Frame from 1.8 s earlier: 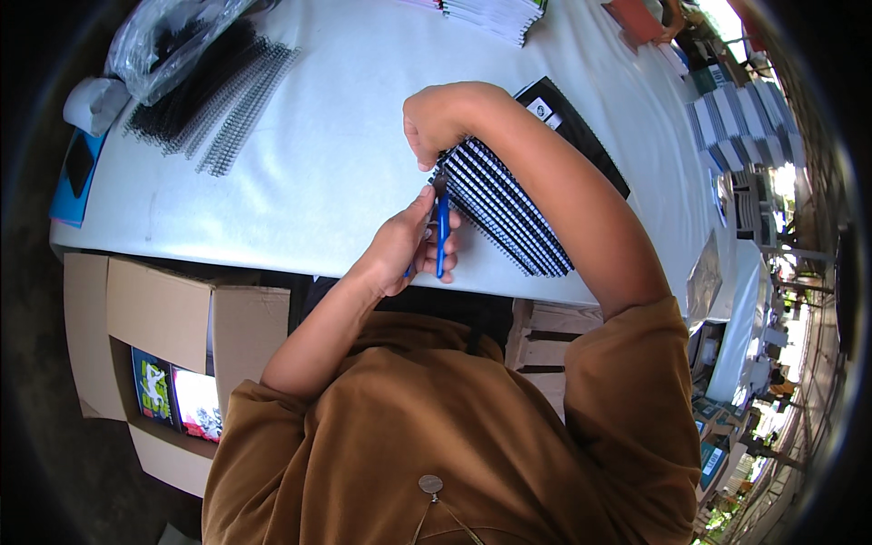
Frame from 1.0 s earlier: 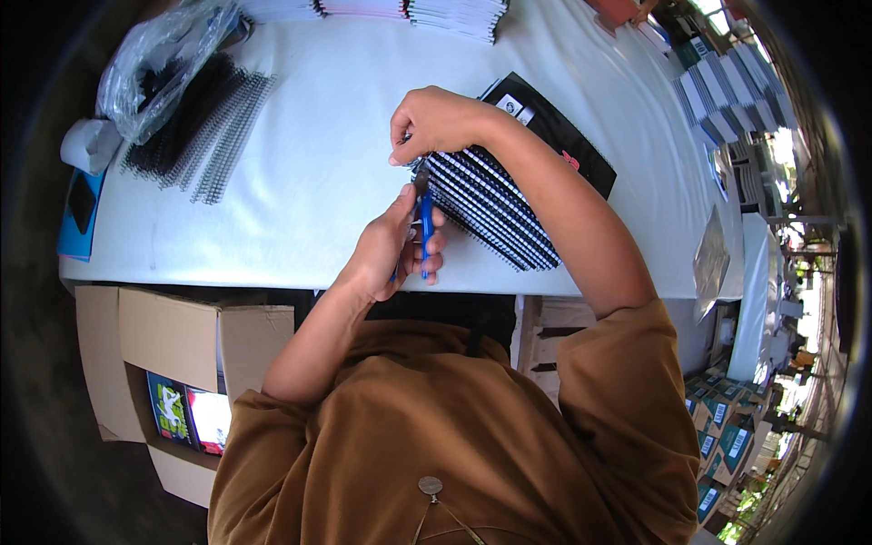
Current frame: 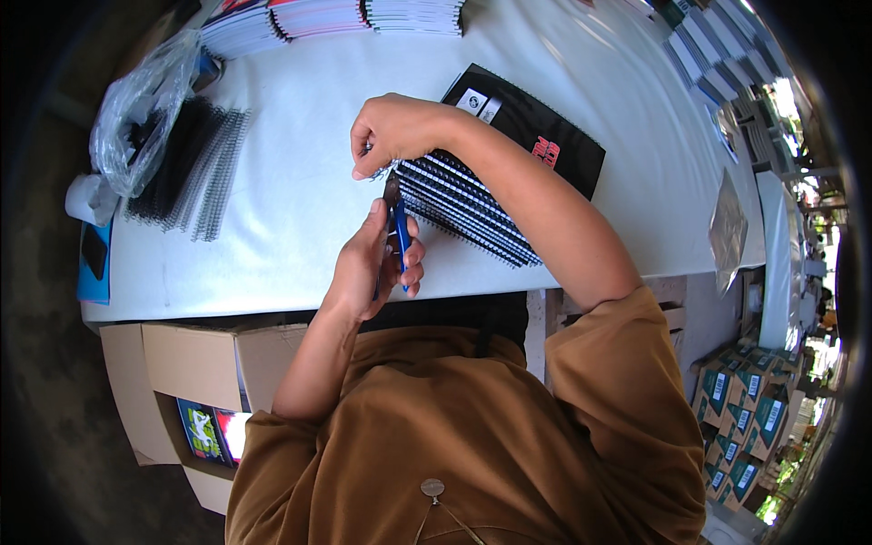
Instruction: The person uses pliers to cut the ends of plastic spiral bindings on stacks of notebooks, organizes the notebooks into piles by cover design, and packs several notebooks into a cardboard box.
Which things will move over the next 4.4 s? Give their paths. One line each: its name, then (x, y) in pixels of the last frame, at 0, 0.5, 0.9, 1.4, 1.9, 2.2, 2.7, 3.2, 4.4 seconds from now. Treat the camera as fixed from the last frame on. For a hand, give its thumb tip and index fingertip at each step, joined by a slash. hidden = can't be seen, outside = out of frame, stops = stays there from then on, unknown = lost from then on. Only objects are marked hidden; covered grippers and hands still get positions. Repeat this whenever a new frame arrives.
blue-handled cutting pliers: (395, 215) (409, 216) (415, 216) (414, 215) (418, 220) (399, 217) (413, 200) (408, 205) (398, 210)
stack of black spiral notebooks: (501, 163) (507, 164) (507, 165) (491, 174) (498, 174) (496, 174) (495, 173) (490, 175) (482, 176)
bunch of black spiral offcuts: (371, 150) (368, 162) (363, 162) (467, 39) (481, 154) (481, 157) hidden hidden hidden
left hand: (360, 201)/(414, 229) (377, 197)/(435, 226) (385, 192)/(445, 220) (390, 197)/(423, 225) (390, 200)/(455, 222) (373, 195)/(427, 229) (407, 205)/(428, 232) (403, 213)/(414, 235) (401, 210)/(398, 230)
right hand: (361, 176)/(367, 164) (342, 166)/(358, 161) (337, 162)/(355, 159) outside/(444, 12) (451, 188)/(424, 148) (451, 184)/(423, 145) (446, 205)/(421, 147) (447, 205)/(423, 144) (443, 203)/(425, 134)

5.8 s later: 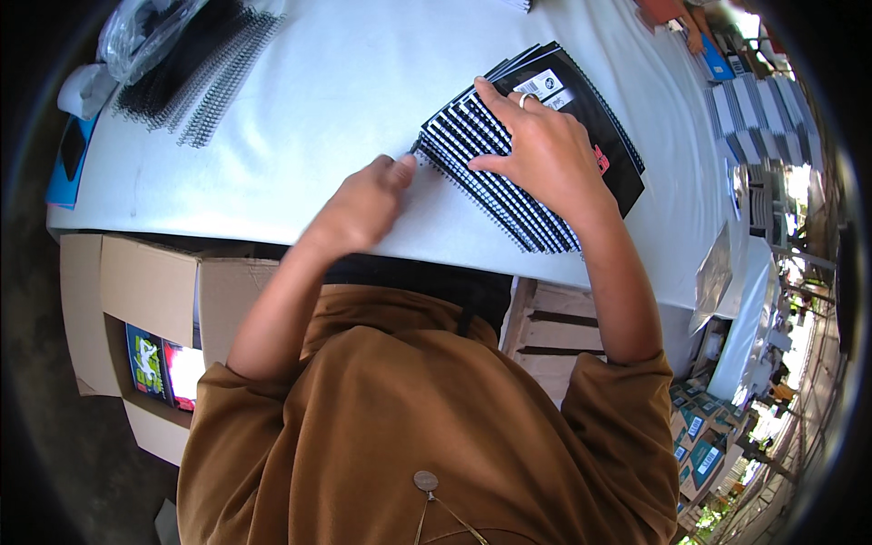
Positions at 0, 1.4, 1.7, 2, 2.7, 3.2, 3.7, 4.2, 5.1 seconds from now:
blue-handled cutting pliers: (406, 158) (389, 185) (402, 157) (261, 136) (280, 124) stops
stack of black spiral notebooks: (535, 147) (544, 148) (549, 149) (570, 142) (570, 142) (556, 138) (581, 138) (576, 129) (593, 61)
left hand: (411, 157)/(421, 193) (388, 153)/(422, 194) (399, 175)/(372, 158) (306, 121)/(295, 97) (160, 11)/outside (466, 124)/(460, 100) (491, 72)/(487, 51) (496, 60)/(479, 37) (525, 101)/(521, 58)
right hand: (481, 162)/(482, 81) (478, 160)/(482, 81) (478, 156)/(482, 80) (381, 92)/(379, 65) (650, 51)/(631, 21) (623, 173)/(579, 149) (613, 203)/(608, 148) (599, 189)/(605, 143) (565, 129)/(590, 116)

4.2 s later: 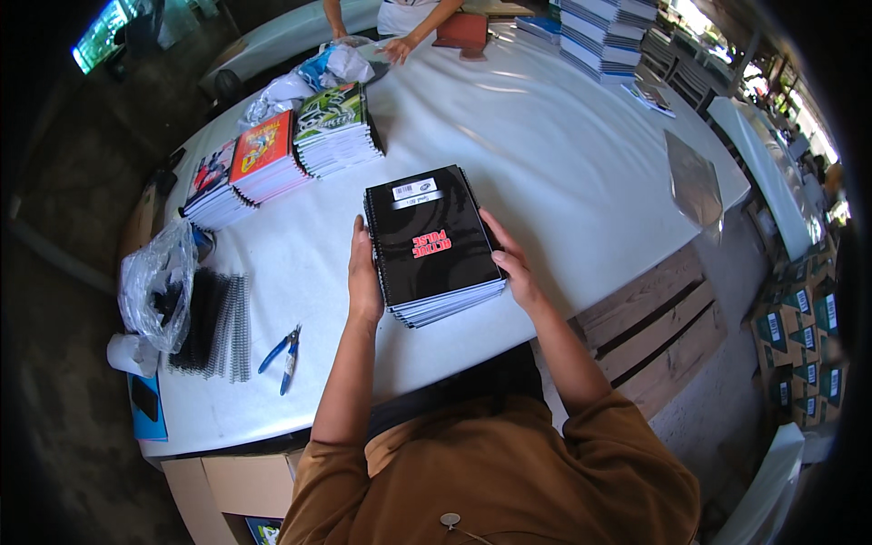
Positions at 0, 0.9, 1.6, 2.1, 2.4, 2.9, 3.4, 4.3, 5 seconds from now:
stack of black spiral notebooks: (432, 244) (440, 155) (416, 105) (408, 105) (409, 103) (398, 107) stops
left hand: (370, 233)/(359, 217) (430, 224)/(406, 195) (407, 165)/(389, 156) (404, 167)/(384, 158) (405, 165)/(396, 160) (409, 167)/(408, 168) (421, 165)/(420, 166) (235, 227)/(232, 228) (192, 240)/(176, 238)
right hand: (494, 256)/(484, 214) (475, 215)/(486, 186) (446, 152)/(458, 133) (445, 149)/(452, 132) (462, 116)/(453, 115) (445, 90)/(431, 100) (455, 86)/(432, 98) (434, 206)/(441, 170) (427, 205)/(433, 173)

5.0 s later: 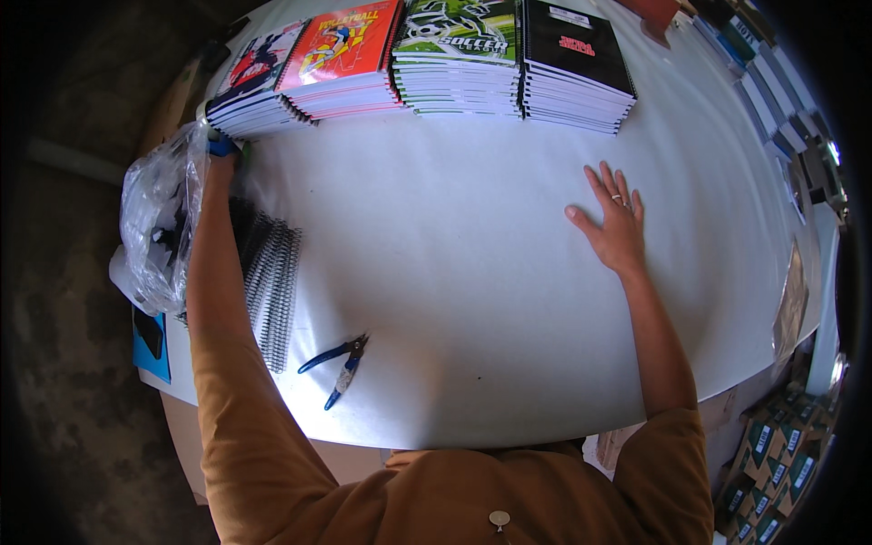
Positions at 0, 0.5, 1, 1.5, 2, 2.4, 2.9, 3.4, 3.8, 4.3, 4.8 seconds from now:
crumpled clear plastic bag: (161, 218) (161, 218) (161, 218) (161, 218) (161, 218) (171, 215) (189, 180) (186, 192) (197, 207) (162, 253) (166, 252)
left hand: (236, 137)/(215, 129) (265, 144)/(234, 151) (252, 129)/(232, 142) (380, 314)/(367, 282) (272, 426)/(253, 412) (183, 228)/(145, 238) (162, 224)/(153, 226) (156, 248)/(149, 250) (169, 267)/(162, 271) (199, 290)/(167, 273) (269, 362)/(239, 347)
right hand: (572, 211)/(593, 172) (578, 210)/(599, 173) (577, 212)/(599, 174) (585, 197)/(601, 164) (435, 233)/(449, 181) (298, 284)/(317, 202) (293, 298)/(300, 214) unknown

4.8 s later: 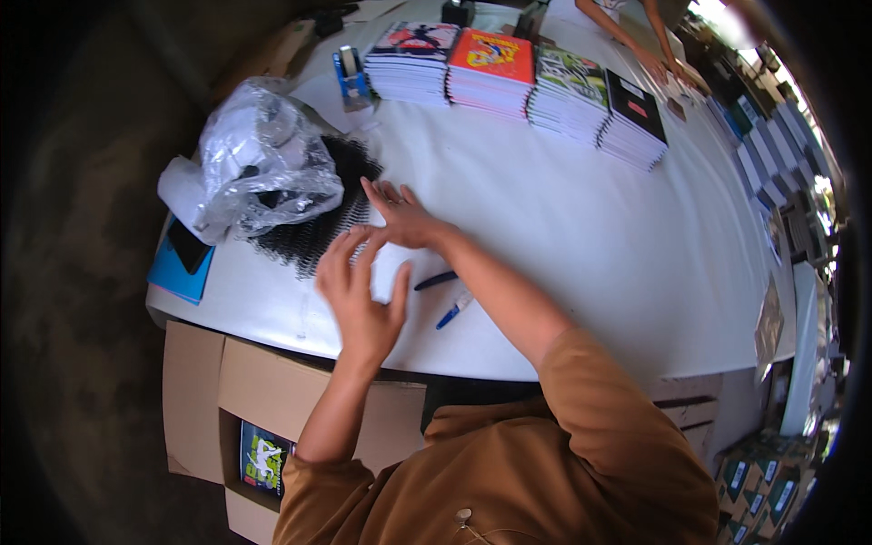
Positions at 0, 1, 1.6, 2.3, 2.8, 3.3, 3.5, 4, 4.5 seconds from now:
cardboard box with flaps: (266, 429) (266, 429) (266, 429) (266, 429) (266, 429) (266, 429) (271, 454) (261, 431) (263, 417)
left hand: (392, 270)/(374, 241) (535, 194)/(482, 149) (537, 137)/(472, 112) (573, 194)/(548, 160) (460, 414)/(453, 388) (304, 445)/(299, 445) (302, 428)/(302, 415) (281, 450)/(285, 426) (270, 471)/(279, 441)
right hand: (359, 230)/(366, 183) (613, 166)/(654, 167) (613, 157)/(635, 157) (611, 155)/(637, 148) (590, 189)/(604, 167) (457, 354)/(444, 289) (394, 425)/(351, 412) (320, 358)/(305, 363) (317, 365)/(307, 366)

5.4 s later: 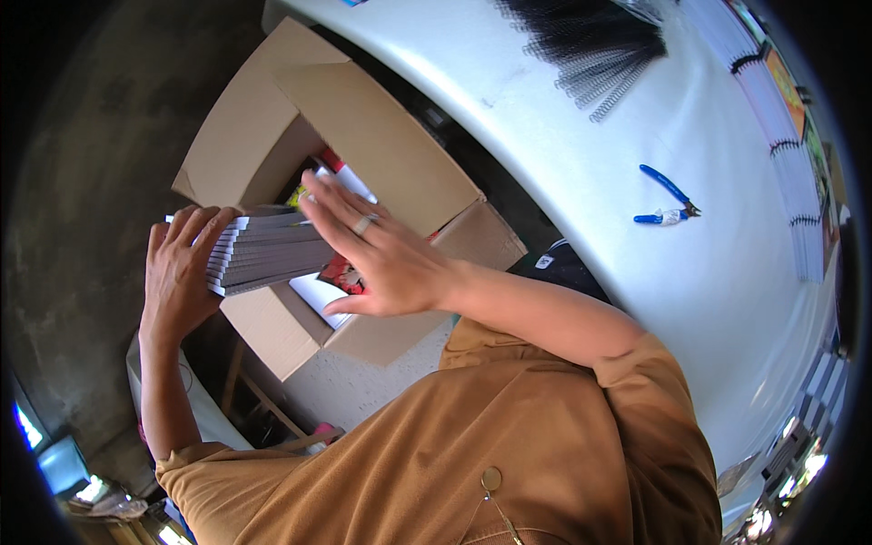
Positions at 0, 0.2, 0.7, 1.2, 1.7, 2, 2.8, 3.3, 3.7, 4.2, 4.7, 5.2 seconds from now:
thick stack of navy and green notebooks: (270, 249) (274, 271) (426, 231) (728, 246) (730, 269) (729, 266) (722, 267) (713, 256) (692, 236) (716, 236) (731, 180) (709, 173)
thin stack of navy and green notebooks: hidden hidden (306, 212) (306, 212) (306, 212) (306, 212) (313, 201) (309, 218) (294, 216) (217, 163) hidden (767, 163)
red baseball notebook: (331, 286) (331, 286) (331, 286) (331, 286) (338, 272) (340, 278) (344, 268) (344, 268) (344, 268) (344, 268) hidden hidden
left hand: (223, 276)/(232, 215) (230, 293)/(242, 211) (209, 173)/(215, 155) (380, 201)/(370, 180) (388, 184)/(378, 175) (319, 264)/(309, 251) (340, 205)/(362, 188) (314, 222)/(335, 200) (294, 225)/(309, 203) (147, 209)/(140, 141) unknown
right hand: (334, 294)/(310, 207) (311, 297)/(292, 191) (536, 241)/(487, 200) (728, 304)/(723, 260) (739, 312)/(735, 267) (743, 309)/(737, 262) (740, 317)/(731, 264) (729, 310)/(719, 259) (722, 290)/(710, 246) (740, 278)/(731, 244) (759, 187)/(746, 175) (743, 236)/(744, 226)

